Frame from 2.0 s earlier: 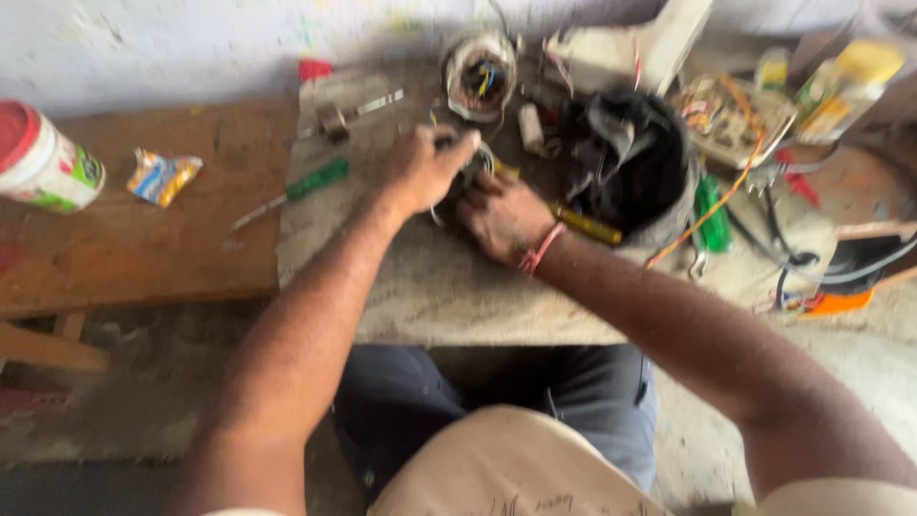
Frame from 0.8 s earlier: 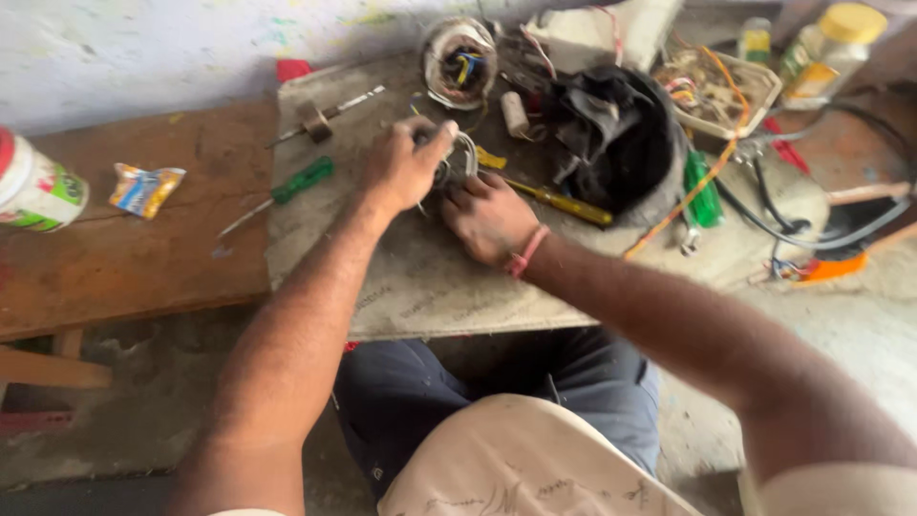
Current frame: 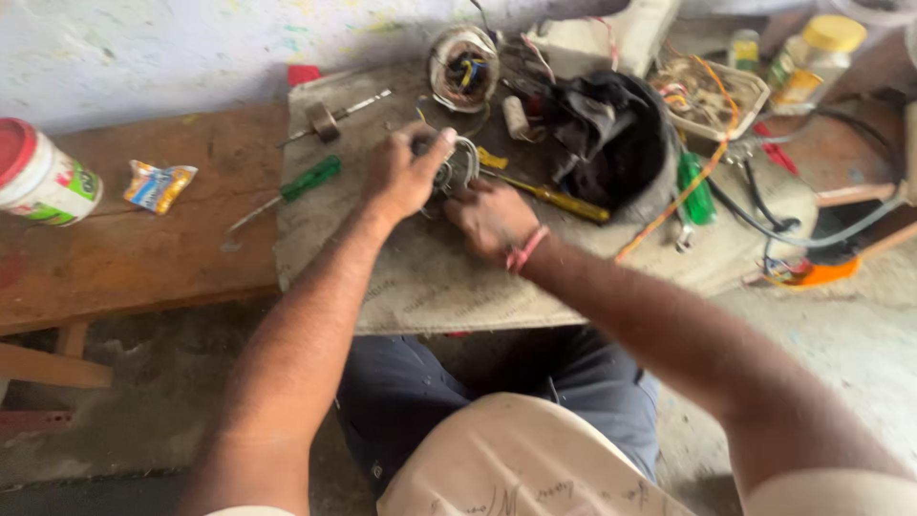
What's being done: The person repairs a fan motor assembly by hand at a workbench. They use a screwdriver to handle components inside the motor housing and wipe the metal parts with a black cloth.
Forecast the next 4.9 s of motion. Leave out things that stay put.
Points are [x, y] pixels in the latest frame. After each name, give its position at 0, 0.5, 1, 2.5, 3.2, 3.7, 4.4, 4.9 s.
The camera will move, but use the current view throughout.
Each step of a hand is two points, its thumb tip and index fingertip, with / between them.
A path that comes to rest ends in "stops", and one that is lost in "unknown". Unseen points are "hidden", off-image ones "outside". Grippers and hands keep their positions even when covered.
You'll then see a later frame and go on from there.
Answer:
round metal motor end cover: [447, 169] [429, 171] [431, 175] [429, 164] [429, 162] [429, 162] [433, 169] [433, 159]
small dark brown sandpaper piece: hidden [498, 180] [468, 189] [436, 191] [434, 189] [443, 187] hidden hidden
left hand: [450, 136]/[439, 147] [412, 146]/[415, 140] [415, 152]/[415, 142] [413, 149]/[412, 143] [415, 147]/[413, 145] [418, 149]/[412, 144] [417, 150]/[415, 146] [416, 145]/[414, 121]
right hand: [464, 226]/[454, 212] [495, 189]/[498, 187] [469, 201]/[464, 200] [453, 223]/[436, 211] [447, 219]/[428, 207] [428, 204]/[422, 202] [459, 206]/[463, 201] [446, 205]/[450, 203]

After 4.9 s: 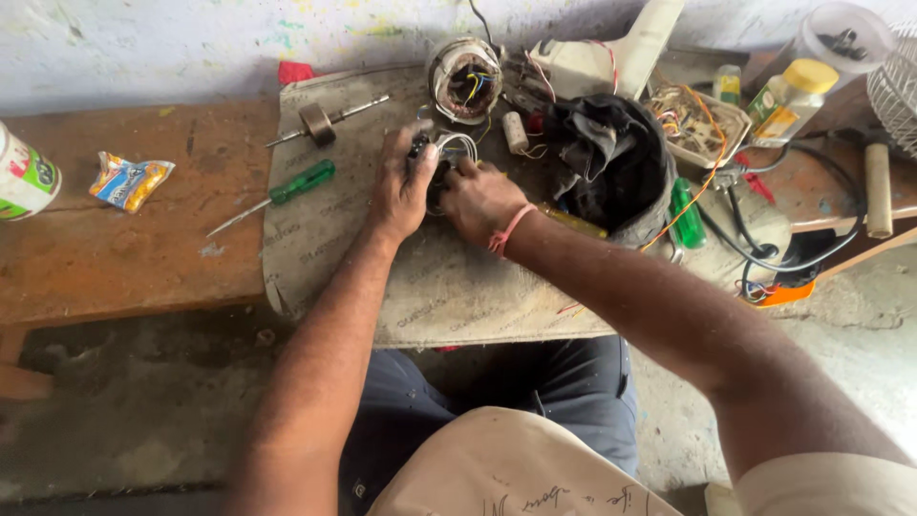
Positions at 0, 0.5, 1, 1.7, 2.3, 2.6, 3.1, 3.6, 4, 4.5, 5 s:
round metal motor end cover: [446, 163] [449, 161] [450, 162] [452, 160] [450, 194] [449, 189] [449, 178] [452, 171] [449, 173] [434, 204] [430, 184]
small dark brown sandpaper piece: hidden hidden [454, 178] [484, 190] [511, 201] [471, 179] [449, 214] [472, 209] [491, 206] [516, 201] [526, 203]
left hand: [431, 148]/[427, 123] [434, 146]/[432, 124] [432, 147]/[433, 126] [437, 149]/[435, 129] [455, 194]/[442, 165] [442, 178]/[421, 129] [446, 176]/[438, 137] [446, 175]/[440, 140] [436, 166]/[434, 140] [398, 199]/[419, 163] [407, 144]/[409, 163]
right hand: [452, 211]/[457, 208] [450, 211]/[434, 207] [442, 197]/[438, 194] [456, 209]/[457, 209] [508, 213]/[503, 199] [479, 208]/[465, 180] [454, 236]/[437, 209] [444, 223]/[434, 214] [440, 214]/[433, 212] [511, 213]/[507, 200] [516, 207]/[514, 195]

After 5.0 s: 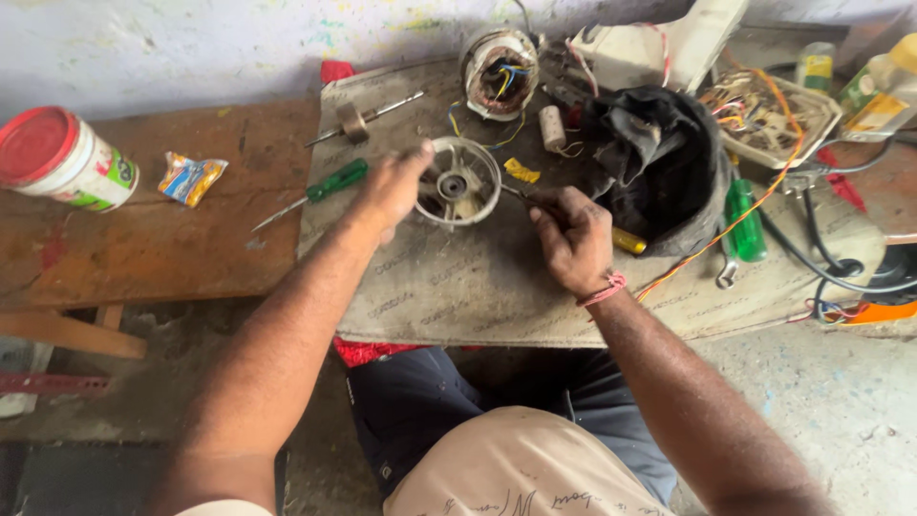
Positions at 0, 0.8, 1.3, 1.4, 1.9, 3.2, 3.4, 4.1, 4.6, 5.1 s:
round metal motor end cover: [456, 182] [462, 183] [466, 197] [470, 192] [462, 188] [472, 192] [471, 191] [465, 192] [463, 186] [465, 183]
small dark brown sandpaper piece: [547, 205] [557, 198] [556, 198] [555, 198] [556, 196] [562, 193] [540, 171] [517, 152] [511, 174] [512, 168]
left hand: [429, 143]/[436, 161] [459, 232]/[446, 214] [434, 151]/[445, 162] [440, 142]/[442, 154] [461, 179]/[443, 138] [489, 190]/[433, 148] [481, 185]/[442, 145] [476, 192]/[437, 147] [478, 198]/[438, 136] [477, 195]/[440, 135]
right hand: [537, 209]/[535, 196] [545, 203]/[545, 195] [545, 204]/[546, 194] [545, 204]/[546, 194] [546, 207]/[549, 186] [544, 196]/[544, 191] [528, 176]/[530, 173] [496, 159]/[503, 152] [505, 173]/[510, 165] [505, 160]/[510, 154]

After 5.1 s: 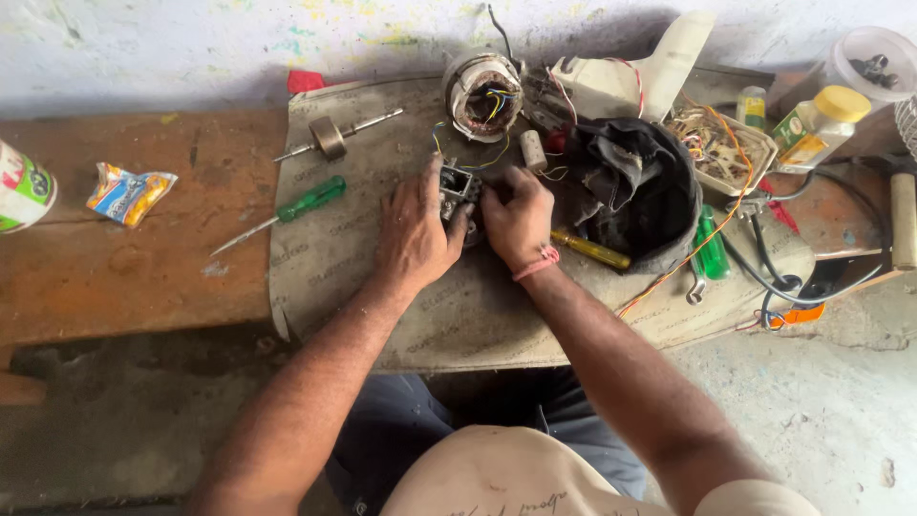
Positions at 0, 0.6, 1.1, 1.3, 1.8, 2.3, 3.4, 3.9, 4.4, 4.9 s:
small dark brown sandpaper piece: [499, 186] [500, 177] [504, 167] [504, 176] [501, 168] [500, 169] [501, 167] [595, 160] [496, 182] [503, 180]
right hand: [492, 179]/[497, 173] [490, 183]/[495, 176] [487, 177]/[493, 172] [487, 180]/[493, 175] [487, 174]/[493, 169] [487, 175]/[497, 170] [489, 176]/[500, 173] [557, 148]/[558, 152] [486, 188]/[496, 184] [492, 177]/[501, 172]

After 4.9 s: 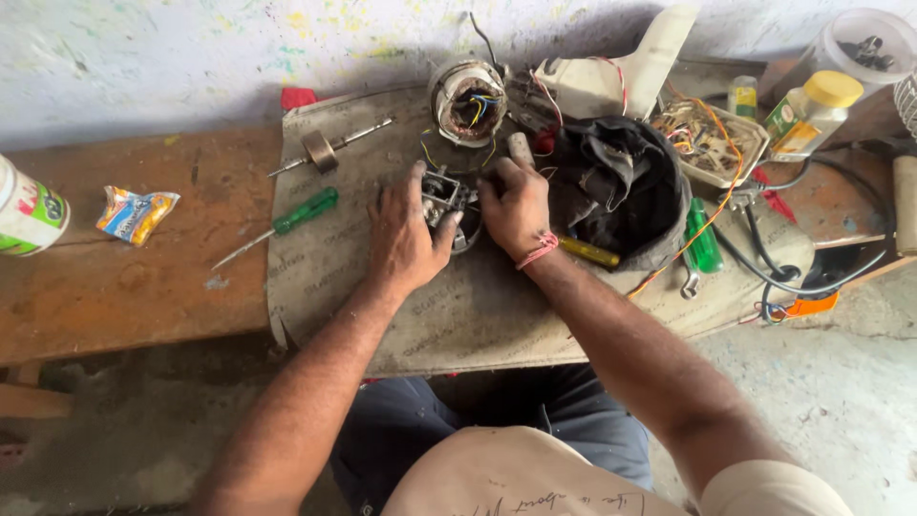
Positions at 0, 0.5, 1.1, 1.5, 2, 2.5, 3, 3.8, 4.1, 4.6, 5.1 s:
small dark brown sandpaper piece: [493, 181] [487, 168] [491, 185] [554, 174] [519, 195] [523, 206] [499, 210] [499, 213] [493, 177] [496, 191] [484, 216]
left hand: [457, 220]/[416, 162] [460, 222]/[419, 165] [459, 223]/[421, 168] [478, 210]/[418, 158] [449, 214]/[416, 168] [449, 212]/[414, 172] [447, 212]/[407, 172] [448, 210]/[412, 172] [448, 215]/[412, 170] [445, 212]/[411, 171] [437, 209]/[404, 176]
right hand: [482, 178]/[490, 173] [481, 167]/[492, 158] [480, 186]/[493, 181] [529, 174]/[531, 179] [507, 198]/[509, 191] [502, 197]/[501, 200] [481, 189]/[493, 199] [482, 201]/[491, 210] [478, 168]/[488, 173] [477, 191]/[487, 197] [474, 206]/[485, 214]

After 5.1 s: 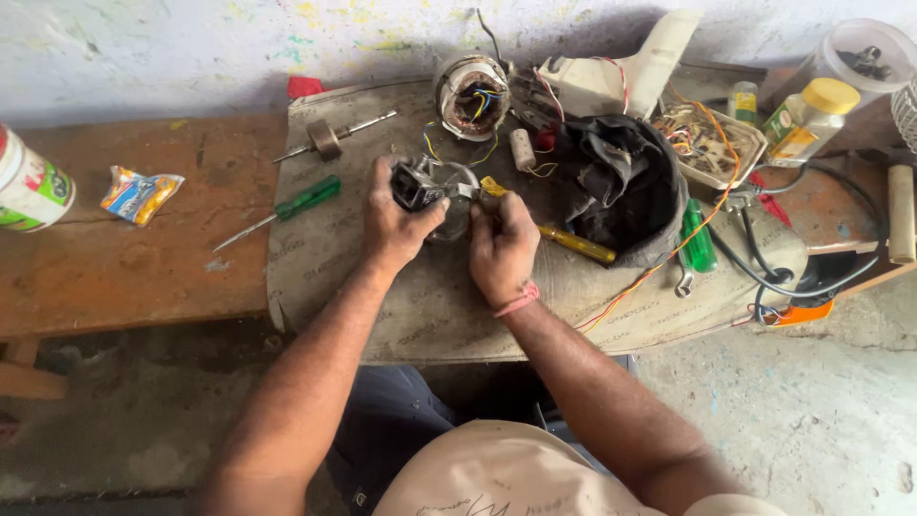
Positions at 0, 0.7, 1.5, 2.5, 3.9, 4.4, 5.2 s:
small dark brown sandpaper piece: [490, 209] [512, 227] [499, 180] [544, 189] [552, 150] [525, 163] [525, 163]
yellow-handled screwdriver: [547, 232] [547, 232] [547, 232] [547, 232] [547, 232] [597, 247] [569, 199]
left hand: [444, 201]/[411, 167] [430, 183]/[401, 158] [454, 189]/[415, 162] [460, 227]/[483, 160] [454, 213]/[433, 149] [417, 186]/[394, 145] [450, 193]/[456, 159]
right hand: [481, 199]/[491, 208] [490, 208]/[495, 217] [486, 180]/[495, 179] [529, 191]/[533, 189] [556, 152]/[548, 135] [525, 216]/[518, 204] [535, 211]/[493, 193]

